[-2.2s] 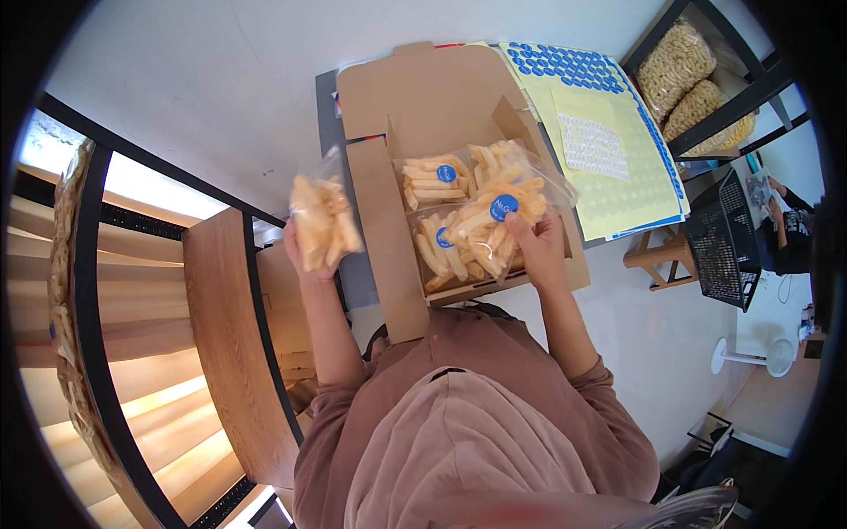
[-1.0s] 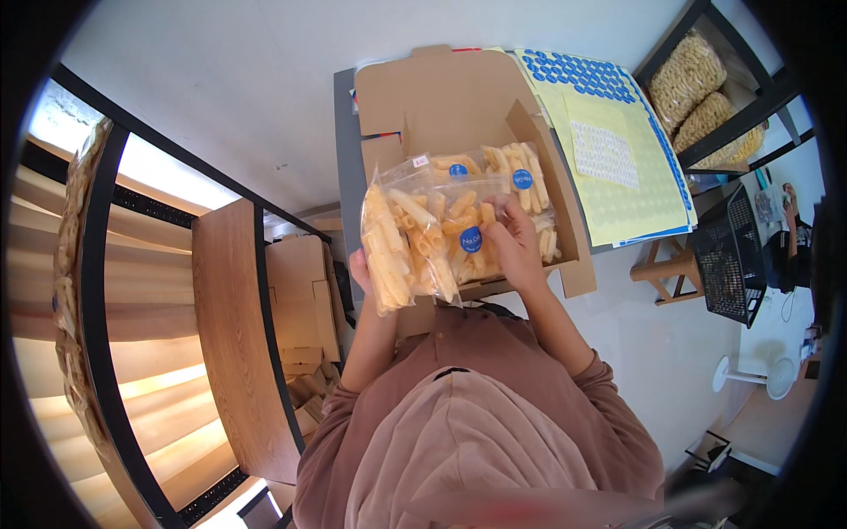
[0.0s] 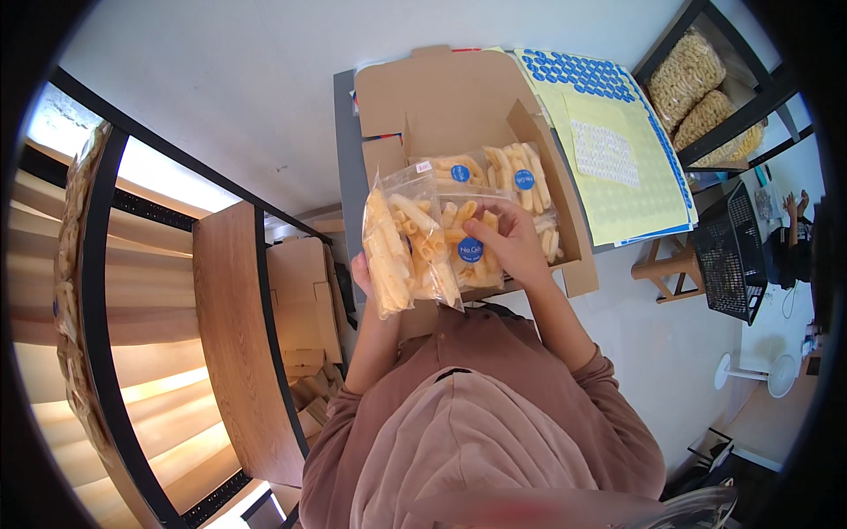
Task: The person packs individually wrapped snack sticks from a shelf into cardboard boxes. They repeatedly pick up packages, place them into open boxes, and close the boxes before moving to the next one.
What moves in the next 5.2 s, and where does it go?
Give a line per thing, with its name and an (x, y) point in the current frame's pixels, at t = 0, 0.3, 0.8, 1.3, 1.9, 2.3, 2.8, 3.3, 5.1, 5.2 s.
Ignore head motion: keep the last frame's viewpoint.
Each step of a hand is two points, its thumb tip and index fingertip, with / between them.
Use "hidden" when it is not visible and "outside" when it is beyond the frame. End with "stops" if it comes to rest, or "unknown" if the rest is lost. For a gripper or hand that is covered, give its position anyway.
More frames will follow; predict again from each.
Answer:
clear bag of snack sticks with blue label: (471, 241) (470, 229) (465, 220) (460, 213) (456, 239) (458, 244) (458, 244) (458, 244) (469, 247) (469, 246)
clear bag of snack sticks with blue label and white tag: (426, 238) (422, 229) (418, 229) (409, 230) (383, 230) (415, 229) (447, 193) (458, 173) (457, 180) (457, 180)
clear bag of long snack sticks with blue label: (385, 251) (380, 239) (373, 241) (368, 239) (341, 245) (376, 239) (363, 237) (355, 235) (523, 241) (525, 241)
left hand: (363, 256)/(384, 225) (345, 243)/(377, 210) (343, 244)/(372, 204) (330, 246)/(364, 202) (311, 241)/(345, 192) (334, 239)/(372, 202) (342, 241)/(366, 197) (346, 239)/(348, 208) (484, 277)/(484, 241) (483, 276)/(484, 240)
right hand: (465, 225)/(466, 209) (468, 209)/(468, 197) (454, 244)/(463, 194) (462, 228)/(477, 181) (452, 261)/(461, 200) (466, 223)/(468, 172) (485, 172)/(488, 137) (490, 173)/(503, 140) (547, 221)/(567, 194) (547, 222)/(566, 195)

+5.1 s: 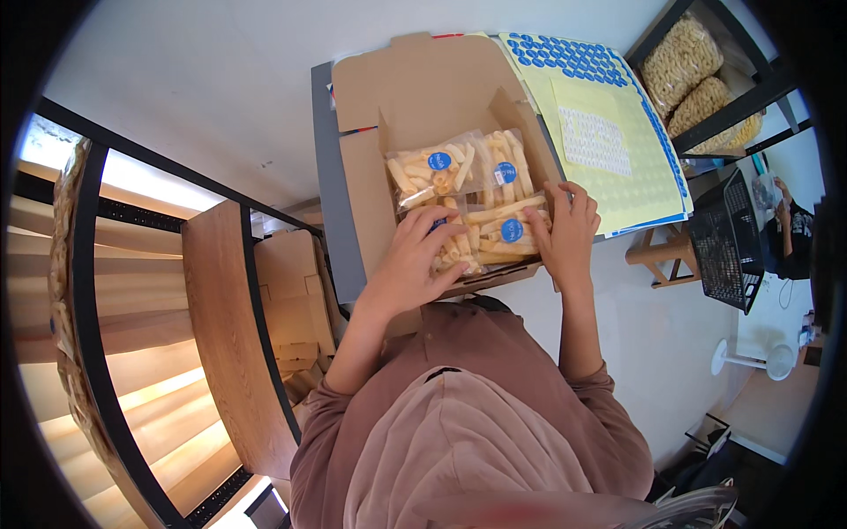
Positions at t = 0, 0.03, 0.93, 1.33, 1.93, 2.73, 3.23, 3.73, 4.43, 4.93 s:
left hand: (465, 270)/(464, 233) (465, 269)/(464, 232) (421, 199)/(390, 143) (459, 181)/(442, 129) (452, 186)/(448, 144) (453, 264)/(436, 162) (454, 262)/(434, 161) (402, 153)/(390, 139) (399, 162)/(390, 142) (371, 130)/(379, 130)
right hand: (532, 210)/(553, 180) (532, 210)/(552, 182) (452, 177)/(434, 125) (467, 145)/(455, 111) (474, 123)/(482, 120) (511, 218)/(484, 131) (525, 249)/(491, 147) (509, 102)/(504, 108) (497, 115)/(499, 112) (493, 120)/(498, 110)

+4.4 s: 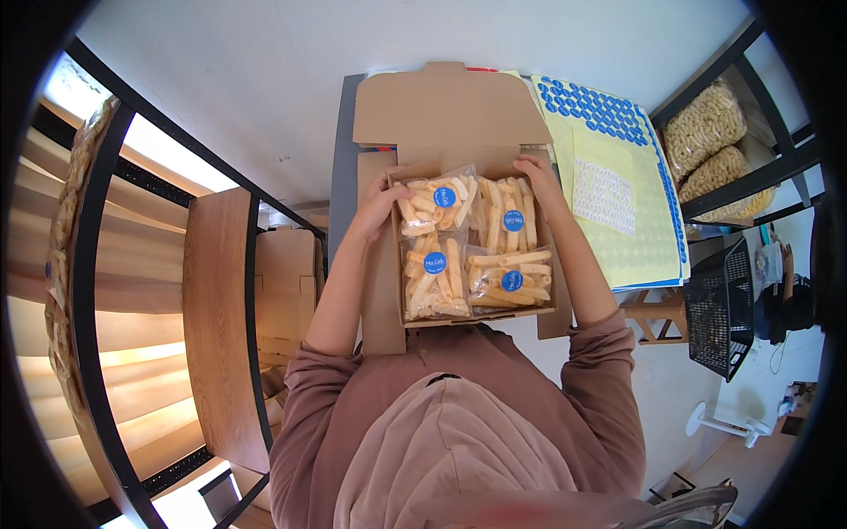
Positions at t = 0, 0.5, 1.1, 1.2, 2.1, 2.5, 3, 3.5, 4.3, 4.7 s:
left hand: (410, 192)/(406, 169) (390, 155)/(397, 155) (372, 152)/(366, 142) (383, 169)/(373, 152) (414, 239)/(393, 168) (440, 304)/(403, 206) (445, 305)/(414, 212) (435, 329)/(411, 251) (446, 317)/(411, 262) (443, 254)/(437, 219)
right hand: (514, 160)/(516, 157) (508, 166)/(515, 156) (555, 150)/(560, 147) (551, 164)/(558, 158) (562, 222)/(572, 188) (546, 273)/(559, 236) (534, 266)/(552, 234) (520, 307)/(550, 260) (505, 311)/(535, 279) (490, 249)/(505, 217)

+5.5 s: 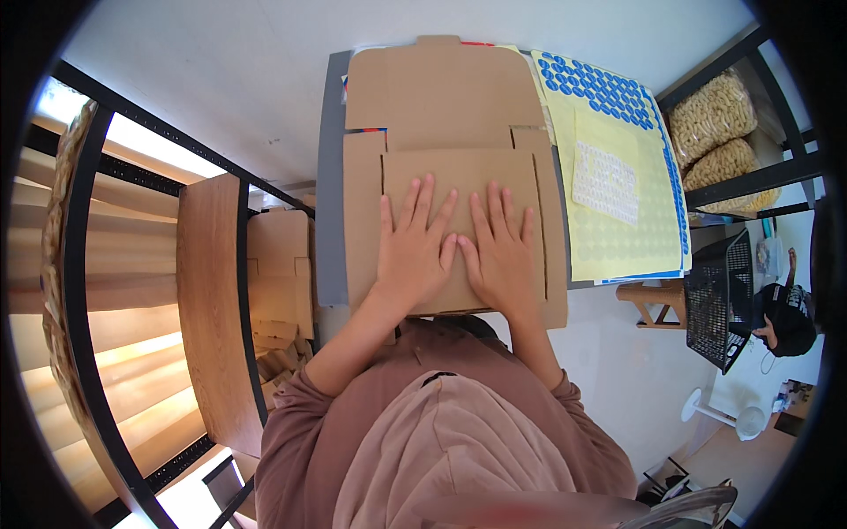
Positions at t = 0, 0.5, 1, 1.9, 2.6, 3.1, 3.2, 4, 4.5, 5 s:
cardboard box filled with snack bags: (461, 231) (466, 229) (412, 243) (237, 421) (317, 468) (345, 495) (345, 498) (351, 497) (289, 492) (274, 506)
left hand: (451, 236)/(449, 190) (409, 275)/(386, 236) (371, 321)/(328, 266) (254, 469)/(243, 467) (343, 489)/(337, 485) (356, 508)/(342, 513) (358, 511)/(345, 514) (367, 513)/(358, 502) (307, 500)/(313, 500) (297, 505)/(301, 520)
right hand: (463, 239)/(478, 194) (535, 252)/(540, 221) (490, 270)/(499, 212) (259, 404)/(248, 363) (289, 446)/(243, 428) (337, 495)/(293, 477) (341, 498)/(297, 481) (342, 500)/(305, 484) (318, 500)/(294, 496) (314, 508)/(278, 508)

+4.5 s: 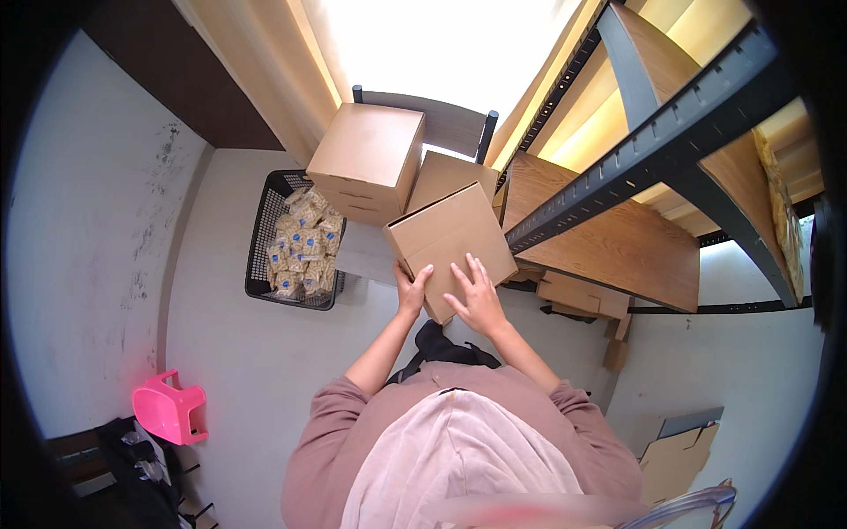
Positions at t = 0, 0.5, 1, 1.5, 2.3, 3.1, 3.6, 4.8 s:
cardboard box filled with snack bags: (451, 249) (446, 221) (471, 190) (455, 190) (454, 188) (457, 188) (457, 187) (447, 177)
left hand: (430, 268)/(401, 256) (442, 260)/(395, 240) (460, 223)/(430, 219) (448, 224)/(426, 230) (428, 218)/(400, 218) (432, 223)/(403, 221) (415, 250)/(383, 250) (583, 397)/(589, 380)
right hand: (445, 299)/(456, 263) (442, 294)/(459, 238) (472, 249)/(467, 207) (476, 238)/(462, 207) (471, 231)/(477, 206) (434, 185)/(446, 162) (438, 182)/(450, 163) (626, 495)/(635, 500)

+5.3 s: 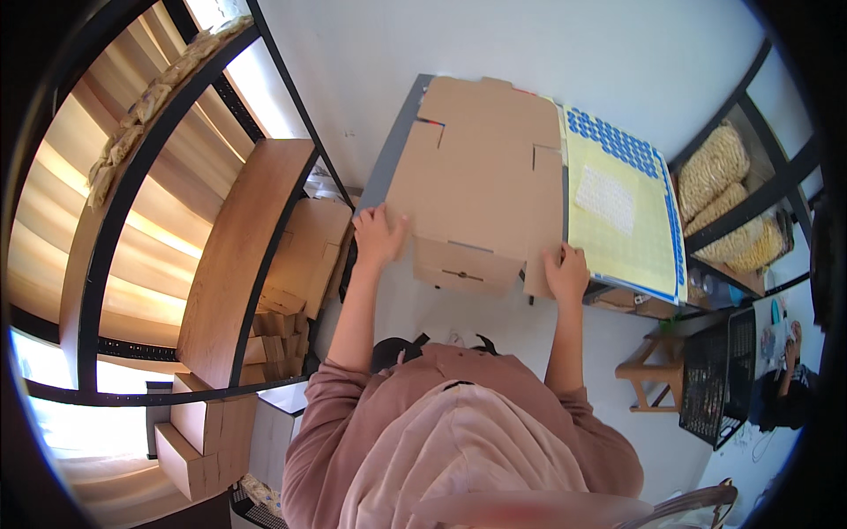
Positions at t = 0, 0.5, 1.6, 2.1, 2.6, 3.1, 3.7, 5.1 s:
flat die-cut cardboard box blank: (482, 183) (473, 173) (472, 191) (465, 177) (456, 175) (457, 192) (476, 197) (479, 176)
left hand: (405, 221)/(382, 203) (403, 217)/(389, 205) (397, 202)/(434, 216) (405, 211)/(429, 221) (398, 208)/(425, 217) (369, 208)/(401, 210) (389, 205)/(407, 219) (421, 217)/(402, 205)
right hand: (547, 253)/(565, 246) (559, 249)/(568, 246) (584, 241)/(559, 232) (554, 254)/(568, 241) (491, 299)/(507, 282) (494, 330)/(490, 296) (523, 263)/(520, 237) (488, 258)/(490, 227)

